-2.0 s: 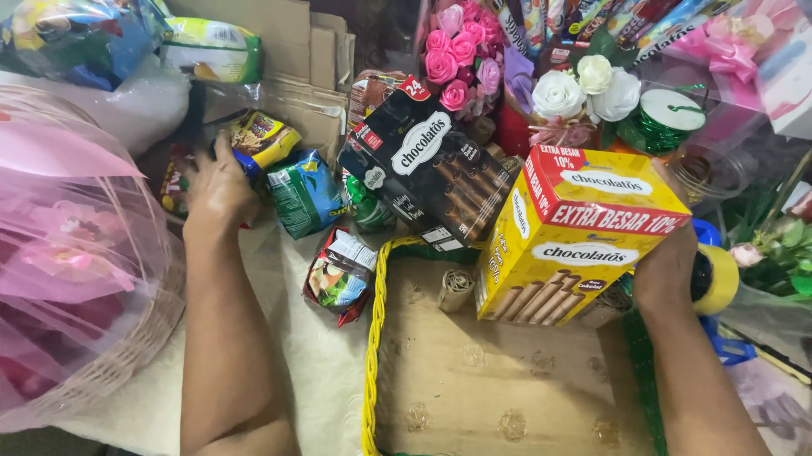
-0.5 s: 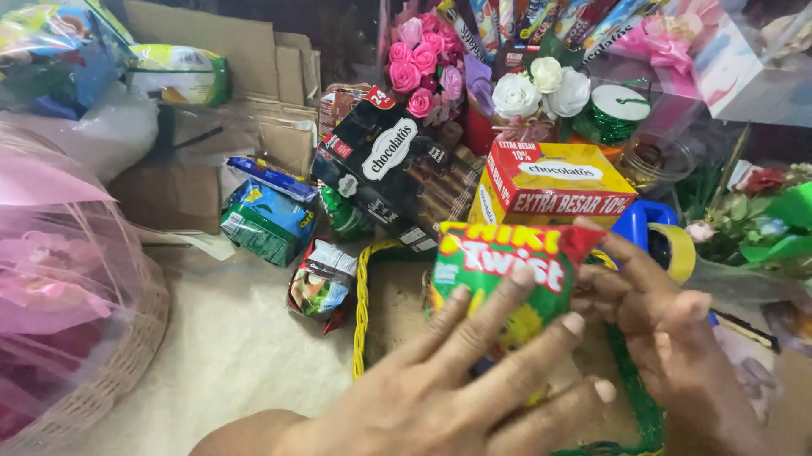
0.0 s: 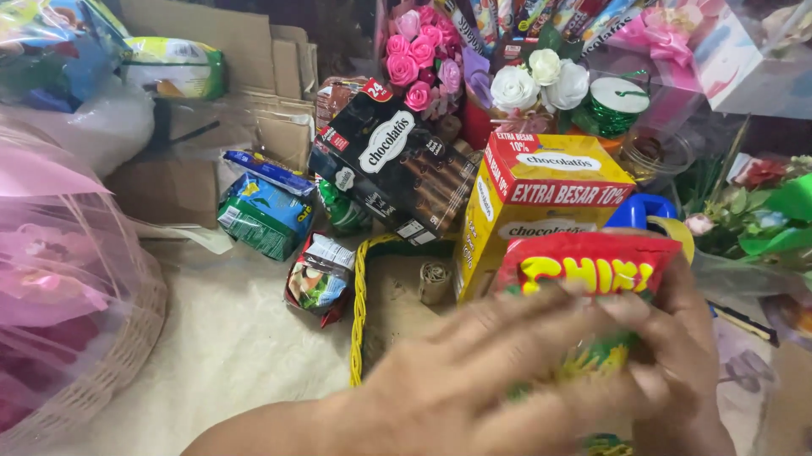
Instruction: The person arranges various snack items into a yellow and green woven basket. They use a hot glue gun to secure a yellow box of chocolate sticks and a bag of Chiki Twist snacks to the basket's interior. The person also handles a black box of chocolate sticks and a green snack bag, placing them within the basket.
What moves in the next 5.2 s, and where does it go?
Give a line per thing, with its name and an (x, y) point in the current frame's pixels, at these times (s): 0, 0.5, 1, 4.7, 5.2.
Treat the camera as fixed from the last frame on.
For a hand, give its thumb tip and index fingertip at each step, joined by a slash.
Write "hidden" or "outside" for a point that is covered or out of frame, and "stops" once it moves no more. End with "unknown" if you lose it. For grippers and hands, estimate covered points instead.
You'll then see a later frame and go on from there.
red and green Chiki Twist snack bag: (577, 323) (461, 245) (419, 238) (420, 225) (422, 227)
left hand: (575, 449)/(652, 407) (445, 300)/(420, 191) (418, 282)/(381, 195) (421, 265)/(386, 190) (421, 266)/(387, 189)
right hand: (616, 290)/(609, 237) (606, 290)/(602, 214) (626, 276)/(616, 217) unknown

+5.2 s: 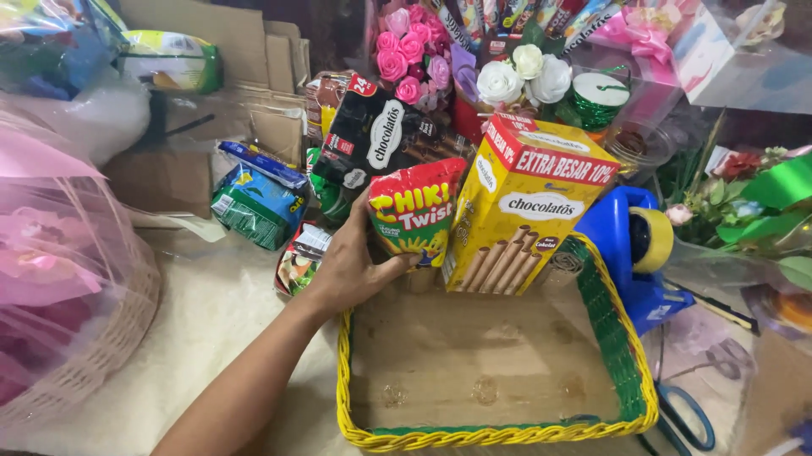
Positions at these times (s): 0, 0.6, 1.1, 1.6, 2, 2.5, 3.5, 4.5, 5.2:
red and green Chiki Twist snack bag: (414, 215) (377, 191) (247, 128) (259, 131) (269, 151) stops
black Chocolatos box: (391, 142) (391, 142) (391, 142) (391, 142) (391, 142) (388, 134) (536, 291) (549, 287) (555, 286)
yellow Chocolatos box: (524, 205) (524, 205) (517, 208) (515, 222) (520, 220) (519, 221) (536, 193) stops
left hand: (413, 255)/(381, 180) (387, 235)/(353, 184) (284, 169)/(220, 143) (262, 163)/(157, 148) (350, 176)/(285, 132) (368, 192)/(301, 151) (475, 356)/(461, 256) (512, 335)/(497, 246) (505, 331)/(496, 243)

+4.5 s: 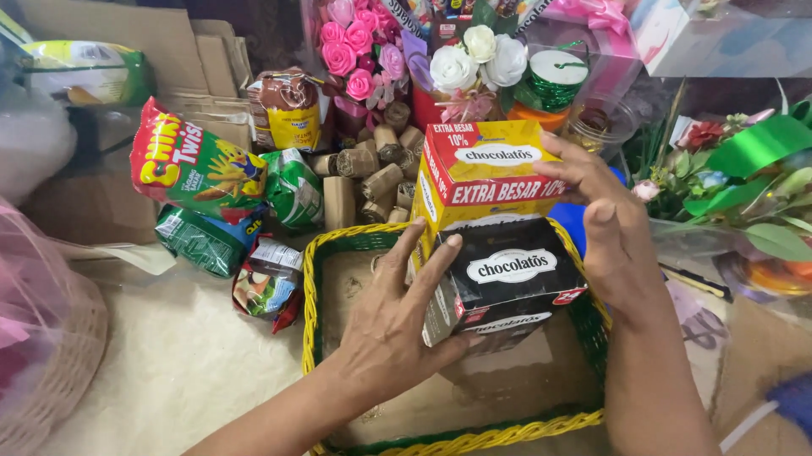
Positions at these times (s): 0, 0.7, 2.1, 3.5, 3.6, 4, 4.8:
yellow Chocolatos box: (488, 187) (487, 181) (482, 176) (482, 171) stops
left hand: (477, 332)/(450, 242) (470, 329)/(452, 238) (474, 329)/(453, 237) (458, 329)/(449, 226) (461, 333)/(451, 227) (471, 330)/(450, 226) (472, 323)/(450, 221)
right hand: (601, 205)/(533, 174) (595, 205)/(533, 172) (608, 196)/(551, 140) (599, 193)/(551, 135) (597, 193)/(549, 137) (600, 195)/(555, 131) (596, 195)/(550, 140)

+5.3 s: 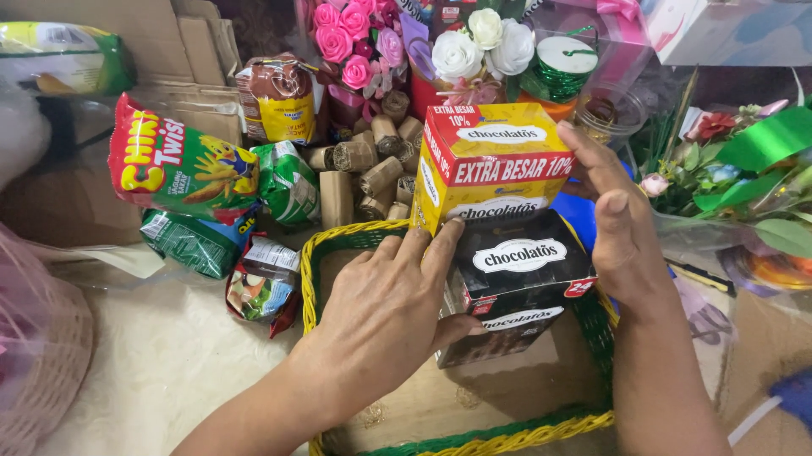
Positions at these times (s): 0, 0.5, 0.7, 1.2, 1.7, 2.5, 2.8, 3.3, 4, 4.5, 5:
black Chocolatos box: (513, 286) (512, 290) (513, 291) (528, 298) (534, 298) (535, 299) (536, 299) (527, 299) (518, 308) (515, 318) (509, 290)
left hand: (483, 328)/(453, 218) (481, 330)/(454, 225) (480, 334)/(454, 226) (481, 357)/(473, 243) (481, 356)/(487, 242) (484, 358)/(491, 246) (485, 355)/(493, 246) (483, 351)/(487, 238) (482, 352)/(484, 236) (482, 352)/(479, 232) (433, 279)/(426, 177)
right hand: (619, 200)/(563, 134) (614, 199)/(562, 133) (613, 198)/(561, 133) (607, 195)/(561, 132) (595, 195)/(560, 131) (581, 196)/(561, 129) (579, 195)/(562, 130) (582, 195)/(562, 130) (589, 193)/(561, 129) (599, 193)/(561, 130) (634, 195)/(588, 113)

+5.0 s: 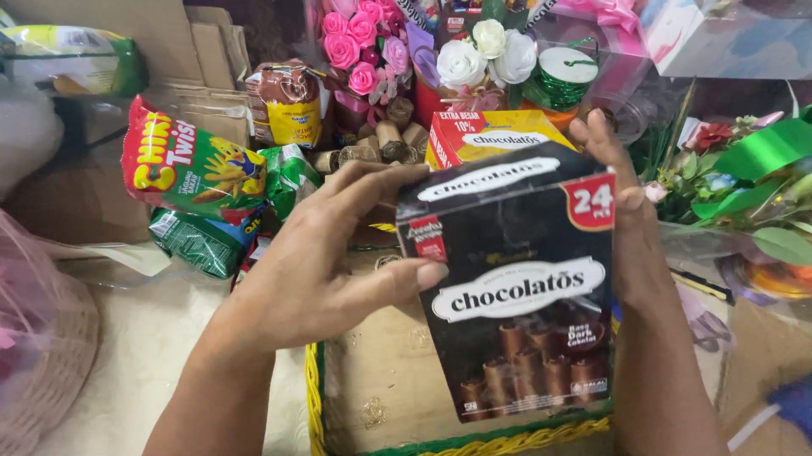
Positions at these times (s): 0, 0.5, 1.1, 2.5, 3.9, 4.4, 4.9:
black Chocolatos box: (514, 289) (497, 220) (500, 245) (474, 322) hidden hidden hidden
yellow and green woven basket: (450, 352) (450, 352) (450, 352) (450, 352) (450, 352) (463, 331) (431, 325)
left hand: (440, 276)/(433, 179) (371, 179)/(385, 176) (364, 219)/(367, 200) (399, 403)/(403, 234) unknown
right hand: (635, 199)/(591, 121) (680, 350)/(695, 181) (704, 326)/(616, 205) (598, 303)/(514, 246) (526, 420)/(504, 368) (514, 430)/(498, 379) (507, 412)/(490, 389)

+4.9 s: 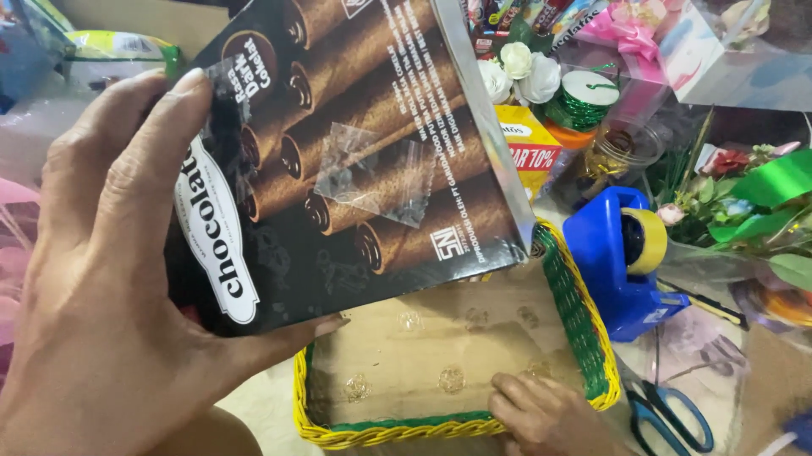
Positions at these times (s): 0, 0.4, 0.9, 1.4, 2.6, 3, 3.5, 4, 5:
black Chocolatos box: hidden (359, 166) (369, 164) (377, 162) (369, 143) (355, 131) (348, 130) (351, 133) (353, 136)
yellow Chocolatos box: (527, 158) (527, 158) (527, 158) (527, 158) (527, 158) (498, 191) (497, 200) stops
yellow and green woven basket: (450, 332) (446, 329) (470, 331) (468, 323) stops
right hand: (515, 426)/(499, 401) (510, 431)/(497, 399) (517, 432)/(519, 412) (523, 429)/(516, 404) (603, 147)/(579, 107) (581, 165)/(555, 124) (571, 151)/(540, 135) (582, 164)/(551, 142) (579, 168)/(549, 140)

